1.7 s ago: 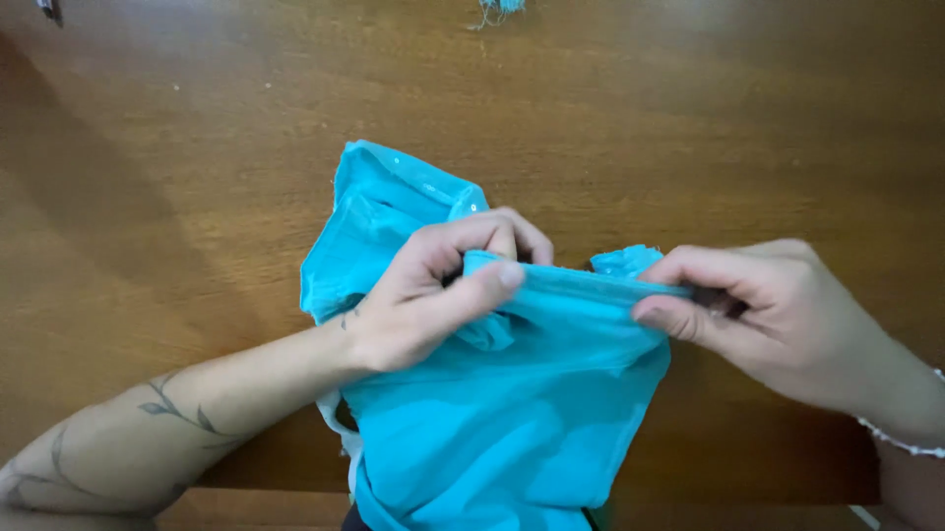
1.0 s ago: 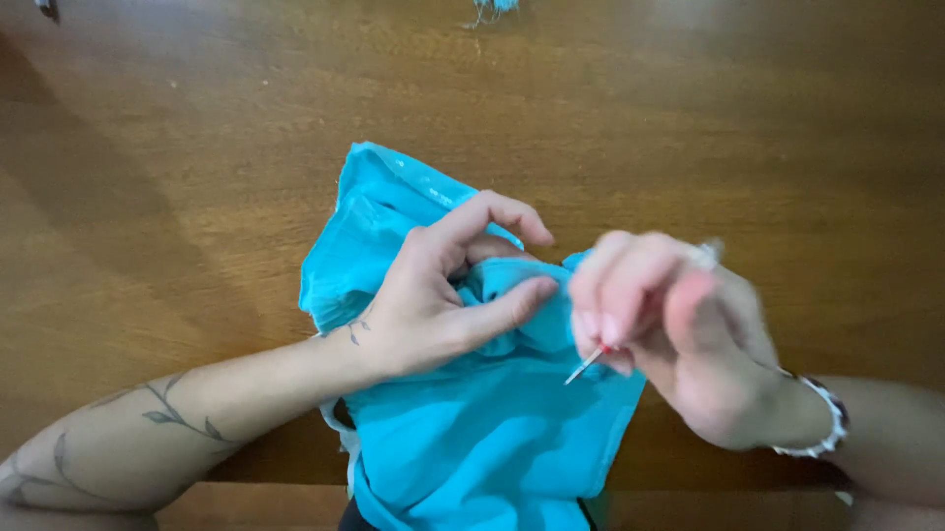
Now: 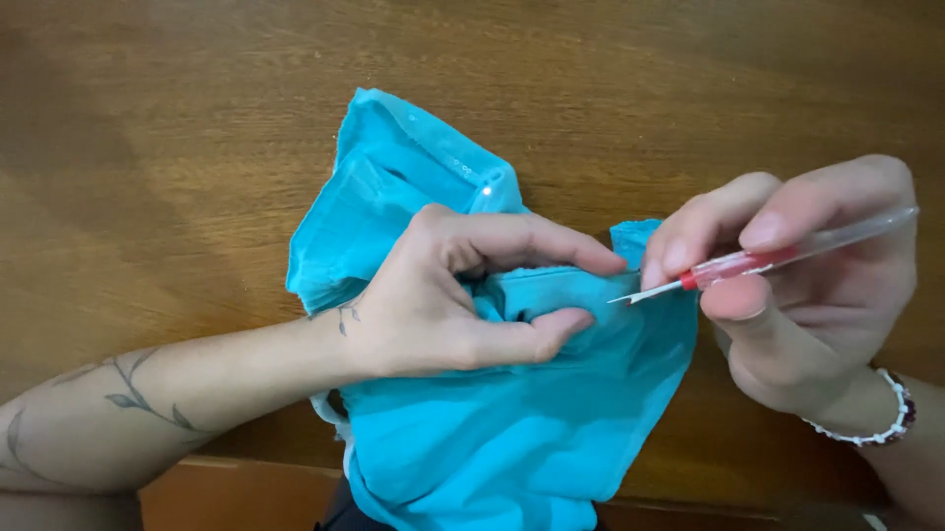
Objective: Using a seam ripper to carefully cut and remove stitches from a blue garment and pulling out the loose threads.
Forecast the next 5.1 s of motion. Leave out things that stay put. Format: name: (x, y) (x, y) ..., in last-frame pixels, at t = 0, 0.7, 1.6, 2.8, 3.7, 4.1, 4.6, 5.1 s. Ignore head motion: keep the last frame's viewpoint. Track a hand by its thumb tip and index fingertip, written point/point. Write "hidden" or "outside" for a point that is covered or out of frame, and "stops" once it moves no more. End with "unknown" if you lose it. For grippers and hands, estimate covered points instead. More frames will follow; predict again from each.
turquoise blue garment: (487, 327) (487, 326) (485, 329) (491, 345) stops
red and clear seam ripper: (746, 261) (732, 260) (719, 251) (723, 257) (704, 238) (722, 253) (707, 255) (690, 242)
left hand: (583, 325)/(612, 263) (585, 329)/(616, 279) (585, 329)/(613, 280) (582, 334)/(616, 283) (581, 332)/(617, 287) stops
right hand: (726, 294)/(770, 234) (706, 286)/(742, 238) (693, 270)/(717, 237) (690, 281)/(727, 242) (678, 247)/(688, 226) (688, 270)/(722, 235) (668, 271)/(703, 239) (664, 254)/(680, 230)

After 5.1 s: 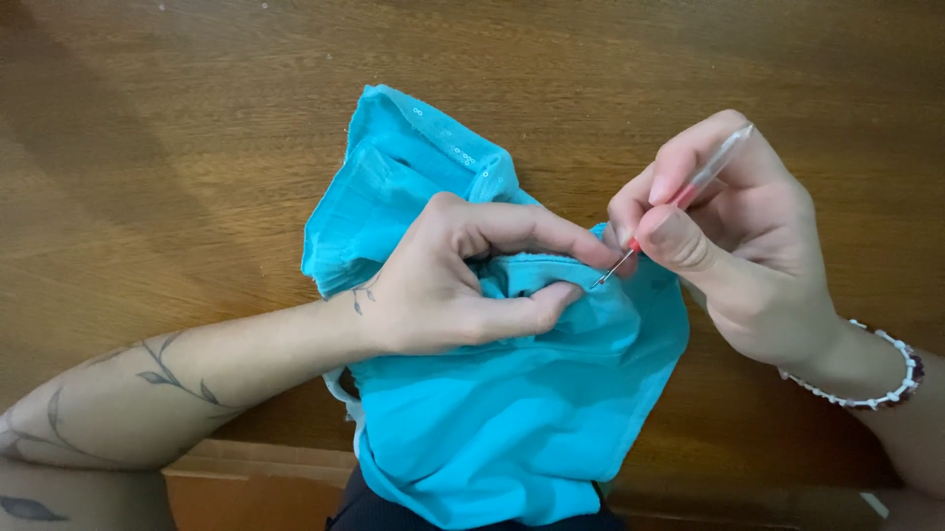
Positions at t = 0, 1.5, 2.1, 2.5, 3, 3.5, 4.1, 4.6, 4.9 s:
turquoise blue garment: (490, 317) (491, 316) (491, 316) (490, 316) (490, 316) (490, 316) (491, 317) (493, 324) (501, 345)
red and clear seam ripper: (672, 209) (694, 208) (706, 203) (701, 217) (695, 218) (675, 209) (711, 195) (700, 200) (784, 140)
left hand: (576, 298)/(608, 258) (577, 296)/(606, 259) (574, 295)/(604, 256) (577, 296)/(606, 256) (575, 297)/(608, 257) (577, 298)/(607, 259) (576, 293)/(606, 253) (587, 281)/(591, 262) (621, 220)/(610, 219)
right hand: (649, 221)/(663, 200) (675, 216)/(684, 193) (692, 212)/(698, 189) (677, 233)/(698, 200) (666, 236)/(694, 200) (654, 224)/(663, 202) (698, 200)/(701, 183) (669, 215)/(698, 185) (789, 121)/(799, 122)

